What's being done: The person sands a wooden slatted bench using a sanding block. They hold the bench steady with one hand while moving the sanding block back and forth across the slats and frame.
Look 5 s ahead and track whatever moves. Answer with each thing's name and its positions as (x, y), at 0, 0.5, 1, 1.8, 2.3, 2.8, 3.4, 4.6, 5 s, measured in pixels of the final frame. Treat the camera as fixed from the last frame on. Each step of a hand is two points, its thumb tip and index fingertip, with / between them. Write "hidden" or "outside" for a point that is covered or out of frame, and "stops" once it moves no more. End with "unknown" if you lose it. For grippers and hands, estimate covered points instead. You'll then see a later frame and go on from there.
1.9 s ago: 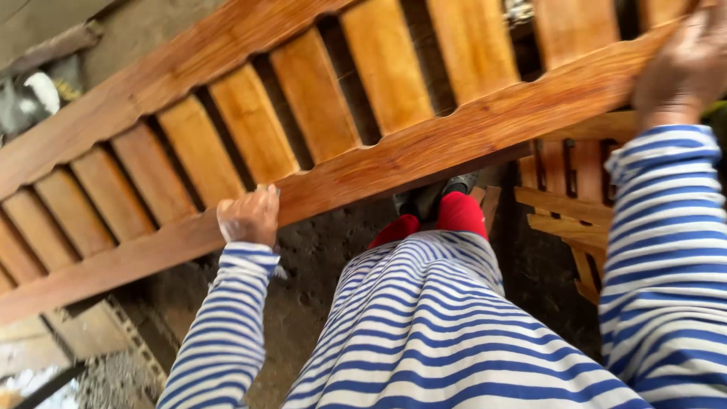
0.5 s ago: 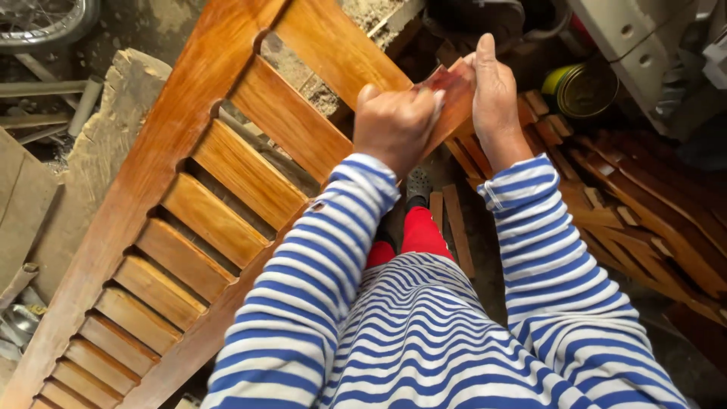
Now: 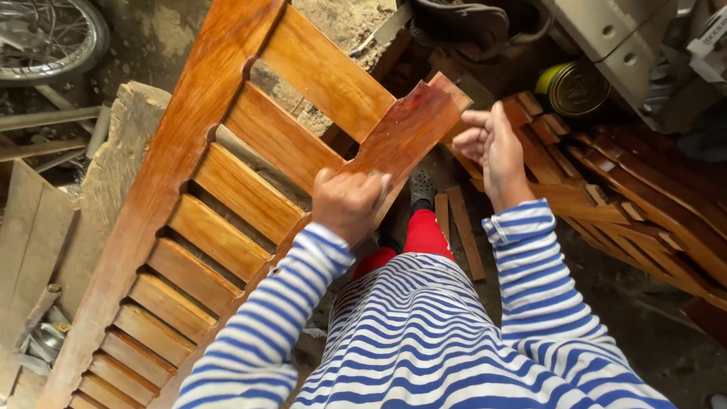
folded grey sandpaper: (429, 100) (438, 84) (447, 69) hidden hidden hidden hidden (296, 251) (305, 221)
left hand: (391, 181)/(375, 192) (416, 132)/(407, 134) (444, 70)/(426, 91) (449, 109)/(432, 122) (387, 200)/(370, 210) (435, 169)/(412, 179) (417, 136)/(400, 154) (299, 244)/(296, 265) (307, 224)/(302, 237)
right hand: (497, 106)/(461, 117) (472, 152)/(459, 154) (479, 165)/(467, 165) (510, 194)/(498, 191) (491, 195)/(481, 192) (513, 204)/(504, 201) (508, 191)/(497, 189) (453, 68)/(456, 99) (453, 70)/(444, 95)

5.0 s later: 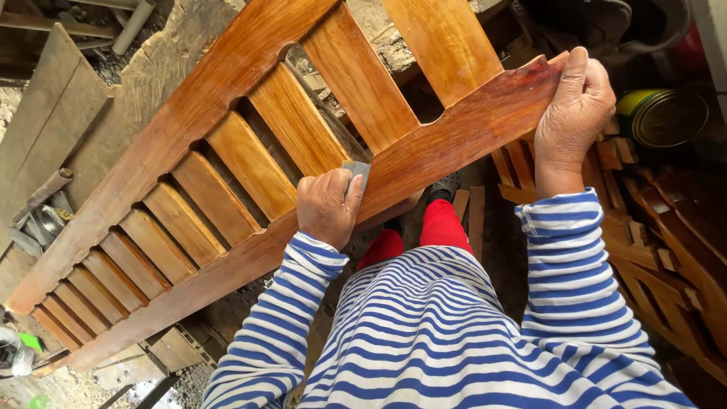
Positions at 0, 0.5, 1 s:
varnished wooden slatted bench panel: (250, 170) (224, 183) (193, 218)
folded grey sandpaper: (357, 174) (452, 149) (282, 245)
left hand: (359, 177)/(348, 189) (455, 154)/(441, 154) (287, 245)/(297, 260)
right hand: (582, 50)/(553, 78) (587, 45)/(558, 68) (597, 38)/(583, 71)

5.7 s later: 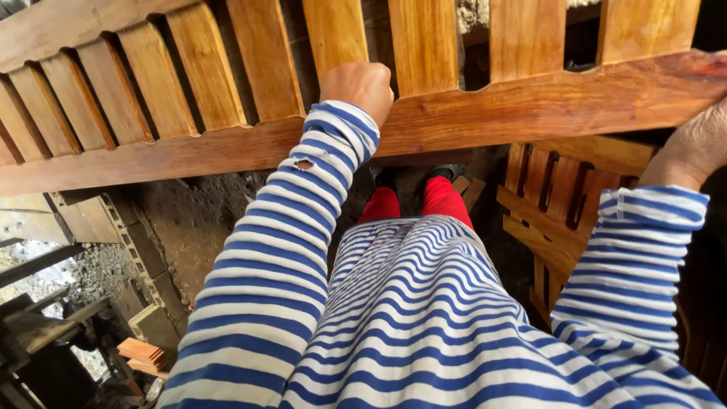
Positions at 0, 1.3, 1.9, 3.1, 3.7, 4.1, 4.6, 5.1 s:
varnished wooden slatted bench panel: (267, 62) (220, 75) (164, 87) (166, 99) (178, 110) (179, 110) (182, 114) (180, 116)
folded grey sandpaper: hidden (295, 199) (265, 175) (293, 105) (298, 99) (307, 126) (292, 104) (294, 107)
left hand: (373, 85)/(374, 92) (288, 183)/(293, 196) (261, 174)/(279, 179) (195, 115)/(186, 97) (198, 113)/(192, 99) (198, 112)/(196, 101) stops
right hand: outside/(722, 65) (378, 122)/(381, 103) (257, 209)/(261, 169) (296, 110)/(310, 129) (303, 99)/(303, 119) (307, 130)/(319, 149) (293, 106)/(305, 128) (302, 109)/(305, 132)

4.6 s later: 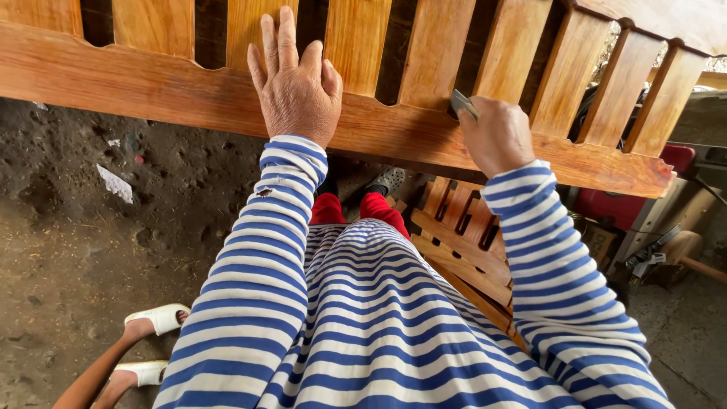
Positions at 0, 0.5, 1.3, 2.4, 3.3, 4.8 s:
varnished wooden slatted bench panel: (307, 57) (304, 58) (308, 61) (305, 57) (295, 61) (275, 23)
folded grey sandpaper: (462, 106) (456, 108) (476, 104) (427, 133) (382, 99) (479, 102)
left hand: (324, 65)/(322, 51) (324, 66)/(321, 52) (321, 65)/(321, 54) (322, 62)/(320, 50) (323, 64)/(323, 56) (327, 66)/(322, 30)
right hand: (463, 109)/(466, 133) (461, 113)/(465, 137) (478, 107)/(492, 133) (430, 131)/(415, 124) (392, 99)/(395, 124) (474, 107)/(488, 87)

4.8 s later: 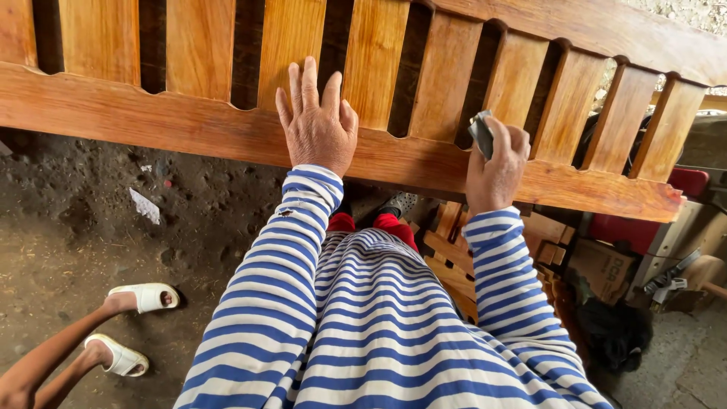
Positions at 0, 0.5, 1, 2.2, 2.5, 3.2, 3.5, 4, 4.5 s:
varnished wooden slatted bench panel: (295, 62) (316, 66) (321, 62) (321, 62) (333, 67) (337, 84) (345, 83) stops
folded grey sandpaper: (482, 134) (578, 200) (607, 234) (617, 179) (576, 153) (563, 148) (581, 179) (581, 161) (605, 161)
left hand: (343, 105)/(339, 75) (400, 155)/(405, 135) (435, 176)/(434, 140) (528, 182)/(552, 159) (479, 133)/(483, 107) stops
right hand: (477, 139)/(490, 121) (578, 195)/(583, 190) (609, 231)/(617, 231) (610, 174)/(615, 169) (581, 154)/(578, 163) (565, 153)/(560, 154) (582, 183)/(574, 186) (577, 161)/(586, 182) (599, 158)/(597, 176)

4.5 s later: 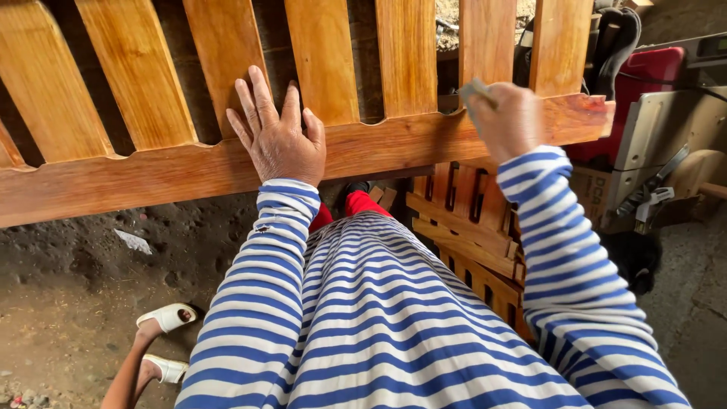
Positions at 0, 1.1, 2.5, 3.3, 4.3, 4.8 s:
varnished wooden slatted bench panel: (233, 74) (243, 74) (222, 95) (165, 92) (109, 137) (109, 137)
folded grey sandpaper: (475, 95) (509, 86) (372, 121) (428, 92) (496, 215) (549, 192)
left hand: (305, 114)/(295, 86) (305, 113)/(294, 90) (304, 114)/(293, 87) (306, 118)/(300, 93) (395, 157)/(386, 112) (404, 178)/(399, 138)
right hand: (466, 94)/(471, 116) (514, 90)/(514, 95) (393, 128)/(398, 141) (442, 97)/(461, 111) (502, 202)/(498, 210) (554, 184)/(552, 199)

